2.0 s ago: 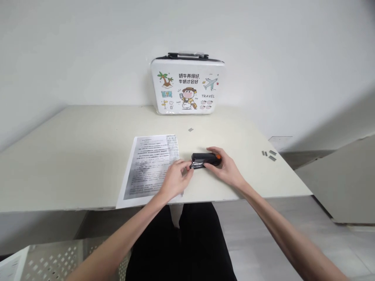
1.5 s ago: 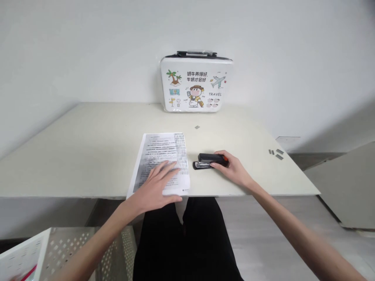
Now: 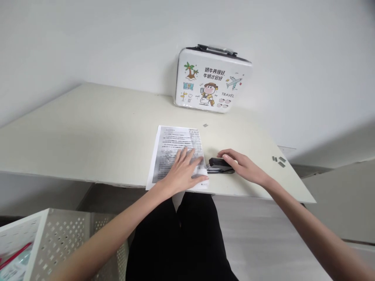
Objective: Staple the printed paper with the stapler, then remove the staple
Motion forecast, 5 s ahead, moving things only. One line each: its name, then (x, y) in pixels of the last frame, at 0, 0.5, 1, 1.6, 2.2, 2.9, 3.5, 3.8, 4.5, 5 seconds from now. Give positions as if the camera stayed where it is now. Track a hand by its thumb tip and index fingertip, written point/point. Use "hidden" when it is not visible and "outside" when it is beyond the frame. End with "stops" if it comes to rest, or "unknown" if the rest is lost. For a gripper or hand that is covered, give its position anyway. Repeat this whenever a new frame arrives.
printed paper: (178, 157) (185, 157) (187, 157) (187, 157) (187, 158) (186, 157) (182, 157) (175, 158) (211, 158) (246, 146)
black stapler: (221, 165) (220, 166) (218, 165) (217, 166) (216, 166) (212, 166) (216, 165) (222, 164) (257, 155) (266, 158)
left hand: (208, 179)/(202, 158) (210, 178)/(207, 158) (211, 177)/(207, 155) (211, 176)/(208, 155) (211, 176)/(208, 155) (211, 176)/(206, 155) (204, 176)/(202, 156) (194, 176)/(194, 156) (201, 176)/(204, 153) (246, 160)/(240, 145)
right hand: (224, 156)/(219, 158) (218, 149)/(212, 154) (212, 153)/(206, 148) (212, 154)/(207, 148) (211, 154)/(206, 149) (208, 156)/(202, 149) (216, 157)/(207, 154) (224, 169)/(225, 162) (260, 157)/(259, 156) (269, 161)/(269, 158)

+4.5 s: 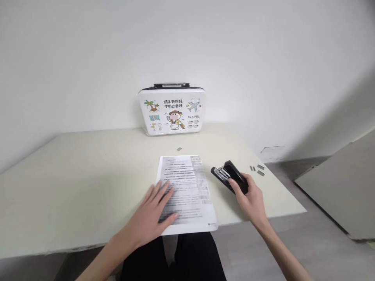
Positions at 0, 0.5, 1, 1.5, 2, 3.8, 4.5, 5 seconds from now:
printed paper: (184, 191) (221, 167) (218, 169) stops
black stapler: (230, 177) (237, 181) (202, 170) (172, 165) (173, 166) (178, 159) (176, 163) (173, 164)
left hand: (175, 216)/(176, 188) (223, 184)/(217, 166) (173, 162)/(175, 159) (150, 155)/(152, 158) (145, 155)/(149, 157) (148, 157)/(153, 154) (153, 157)/(161, 160) (163, 161)/(175, 171)
right hand: (231, 180)/(234, 177) (238, 186)/(241, 179) (202, 173)/(204, 168) (170, 167)/(171, 161) (182, 156)/(179, 158) (176, 162)/(177, 159) (173, 166)/(178, 161) (168, 174)/(167, 170)

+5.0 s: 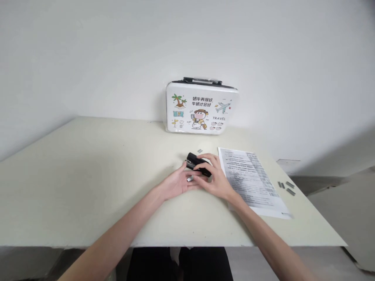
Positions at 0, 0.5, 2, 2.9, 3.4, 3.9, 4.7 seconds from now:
printed paper: (250, 180) (250, 180) (250, 180) (250, 180) (250, 180) (224, 188) (165, 195)
black stapler: (199, 165) (200, 162) (200, 162) (200, 162) (199, 163) (204, 156) (234, 181)
gray staple strip: (189, 180) hidden (277, 174) stops
left hand: (190, 161)/(203, 173) (193, 161)/(204, 172) (205, 172)/(209, 173) (200, 169)/(203, 171) (203, 176)/(203, 179) (214, 206)/(220, 194) (146, 215)/(157, 191)
right hand: (196, 176)/(195, 172) (234, 174)/(234, 171) (250, 184)/(248, 174) (233, 177)/(231, 167) (198, 167)/(202, 168) (206, 159)/(204, 158) (237, 185)/(234, 181)

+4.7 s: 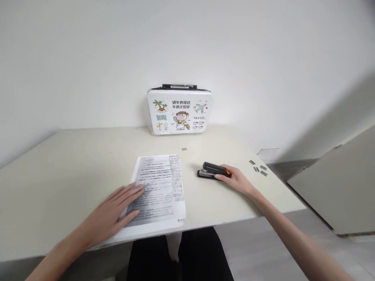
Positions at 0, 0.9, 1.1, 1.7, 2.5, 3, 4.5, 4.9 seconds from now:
black stapler: (214, 172) (213, 174) (215, 173) (215, 172) (215, 172) (214, 174) (214, 178) (214, 182)
short staple strip: (184, 148) (184, 148) (184, 148) (184, 148) (183, 148) (190, 173) hidden hidden
left hand: (137, 213)/(146, 190) (196, 179)/(196, 173) (207, 175)/(201, 176) (187, 157)/(185, 156) (183, 150)/(185, 150) (192, 174)/(193, 175) (202, 183)/(194, 179) (167, 232)/(169, 194)
right hand: (216, 175)/(215, 172) (226, 164)/(219, 168) (226, 166)/(220, 172) (225, 166)/(223, 175) (225, 166)/(223, 175) (224, 167)/(224, 176) (217, 181)/(216, 175) (218, 184)/(216, 178)

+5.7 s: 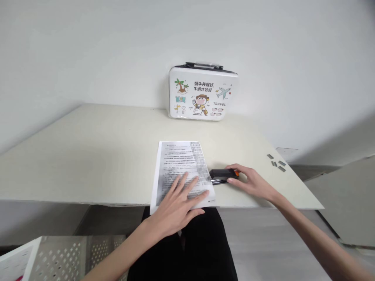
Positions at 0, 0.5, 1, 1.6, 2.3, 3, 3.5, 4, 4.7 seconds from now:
printed paper: (182, 173) (187, 173) (188, 173) (188, 171) (189, 171) (187, 171) (185, 174) (181, 178) (209, 172)
black stapler: (224, 176) (220, 178) (218, 177) (217, 177) (213, 176) (217, 177) (228, 156) (187, 131) (182, 126)
left hand: (203, 213)/(210, 193) (209, 211)/(216, 190) (212, 210)/(216, 189) (212, 210)/(215, 189) (211, 209)/(214, 187) (208, 211)/(214, 190) (171, 196)/(176, 176) (159, 203)/(167, 183) (196, 196)/(199, 178)
right hand: (228, 179)/(225, 172) (217, 163)/(209, 162) (212, 164)/(203, 162) (212, 164)/(204, 161) (210, 165)/(203, 160) (215, 175)/(207, 169) (230, 157)/(231, 152) (188, 132)/(188, 128) (211, 181)/(209, 164)

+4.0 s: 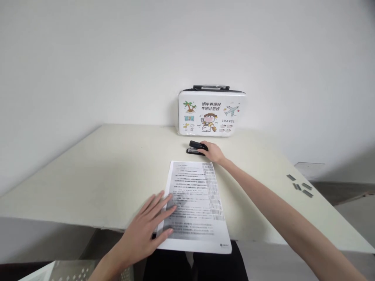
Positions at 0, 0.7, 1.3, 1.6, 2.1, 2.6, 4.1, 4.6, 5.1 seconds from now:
printed paper: (193, 201) (224, 196) (258, 186) stops
black stapler: (198, 148) (193, 145) (193, 145) (193, 145) (191, 146) (197, 162) (212, 173) (204, 168) (188, 146)
left hand: (170, 230)/(178, 207) (209, 224)/(212, 202) (208, 185)/(211, 178) (186, 169)/(187, 169) (182, 168)/(184, 169) (176, 163)/(179, 165) (175, 167)/(181, 162) (189, 177)/(192, 165) (174, 168)/(177, 165)
right hand: (198, 149)/(199, 145) (225, 206)/(222, 186) (258, 194)/(253, 177) (257, 191)/(253, 175) (196, 150)/(194, 142) (211, 160)/(204, 161) (219, 178)/(215, 172) (205, 172)/(208, 167) (190, 148)/(191, 145)

